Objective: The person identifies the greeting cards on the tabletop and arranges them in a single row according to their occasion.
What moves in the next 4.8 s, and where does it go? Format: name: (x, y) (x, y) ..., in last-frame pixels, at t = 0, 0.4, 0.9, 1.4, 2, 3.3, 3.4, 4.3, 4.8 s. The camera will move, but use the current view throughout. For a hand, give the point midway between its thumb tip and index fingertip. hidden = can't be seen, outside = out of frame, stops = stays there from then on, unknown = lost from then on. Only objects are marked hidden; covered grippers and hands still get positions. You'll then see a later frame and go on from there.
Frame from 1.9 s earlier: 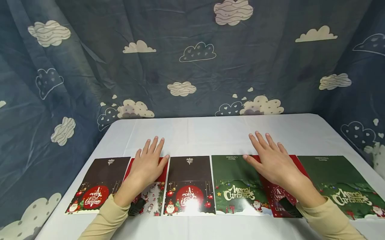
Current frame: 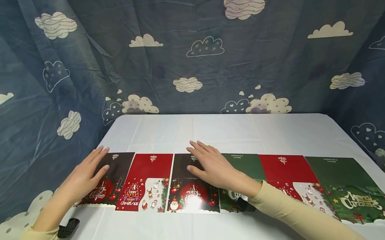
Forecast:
dark brown Christmas card: (105, 177) (105, 177) (105, 177) (105, 177) (105, 177) (104, 175) (103, 174) (111, 157) (118, 146)
left hand: (116, 157) (101, 156) (94, 158) (95, 159) (90, 161) (87, 159) (88, 157) (87, 146) (98, 135)
right hand: (193, 157) (181, 149) (163, 154) (143, 160) (137, 162) (136, 162) (136, 160) (142, 145) (149, 133)

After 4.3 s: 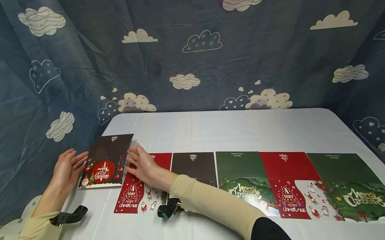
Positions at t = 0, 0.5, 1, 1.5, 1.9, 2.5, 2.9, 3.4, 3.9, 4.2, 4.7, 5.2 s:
dark brown Christmas card: (107, 159) (114, 148) (118, 136) (123, 131) stops
left hand: (82, 148) (93, 136) (98, 124) (102, 117) (105, 119) (107, 119) (106, 120) (108, 117) (113, 109) (120, 113) (138, 128) (157, 147)
right hand: (139, 145) (146, 133) (149, 123) (153, 120) (154, 122) (151, 122) (150, 122) (150, 117) (153, 114) (157, 110) (177, 118) (203, 131)

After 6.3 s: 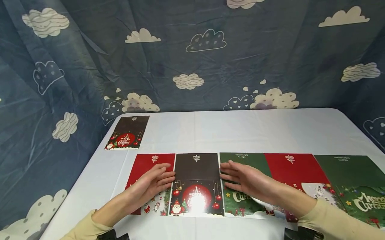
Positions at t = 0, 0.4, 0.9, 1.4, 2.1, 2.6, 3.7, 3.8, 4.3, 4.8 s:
dark brown Christmas card: (196, 182) (196, 182) (196, 182) (196, 182) (193, 182) (190, 183) (188, 174) (188, 172) (184, 163) (178, 156)
left hand: (175, 166) (174, 166) (174, 167) (170, 165) (169, 167) (167, 167) (162, 158) (161, 157) (158, 149) (153, 142)

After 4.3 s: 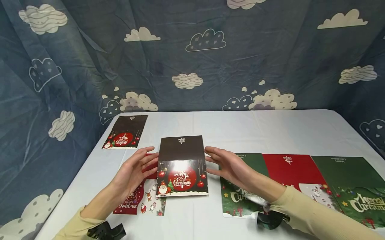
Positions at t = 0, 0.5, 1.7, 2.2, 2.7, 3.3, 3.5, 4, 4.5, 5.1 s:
dark brown Christmas card: (182, 163) (177, 156) (163, 136) (160, 132) stops
left hand: (156, 149) (152, 142) (142, 124) (144, 118) (142, 115) (143, 115) (144, 115) (146, 116) (149, 117) (162, 122)
right hand: (215, 149) (208, 139) (192, 120) (187, 116) (186, 117) (184, 118) (184, 118) (182, 120) (184, 118) (195, 121)

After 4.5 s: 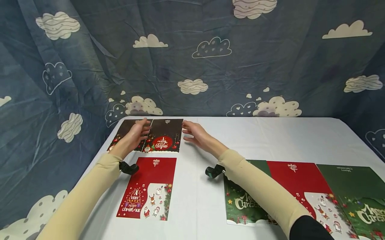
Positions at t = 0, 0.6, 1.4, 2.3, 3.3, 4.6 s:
green Christmas card: (250, 189) (250, 189) (250, 189) (250, 189) (245, 189) (226, 169)
left hand: (154, 121) (167, 126) (190, 140) (215, 165) (223, 172) (201, 151)
right hand: (189, 122) (200, 125) (240, 137) (285, 174) (277, 177) (260, 157)

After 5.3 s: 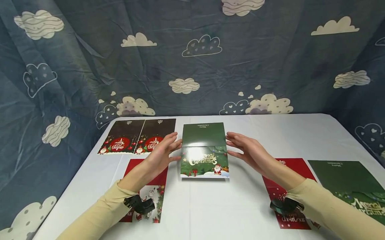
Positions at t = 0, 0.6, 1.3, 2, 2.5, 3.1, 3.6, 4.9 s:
green Christmas card: (204, 148) (195, 140) (192, 134) stops
left hand: (182, 135) (176, 127) (178, 122) (181, 122) (177, 123) (171, 126) (184, 135) (229, 160)
right hand: (235, 134) (224, 127) (218, 121) (218, 123) (217, 123) (224, 123) (235, 130) (300, 146)

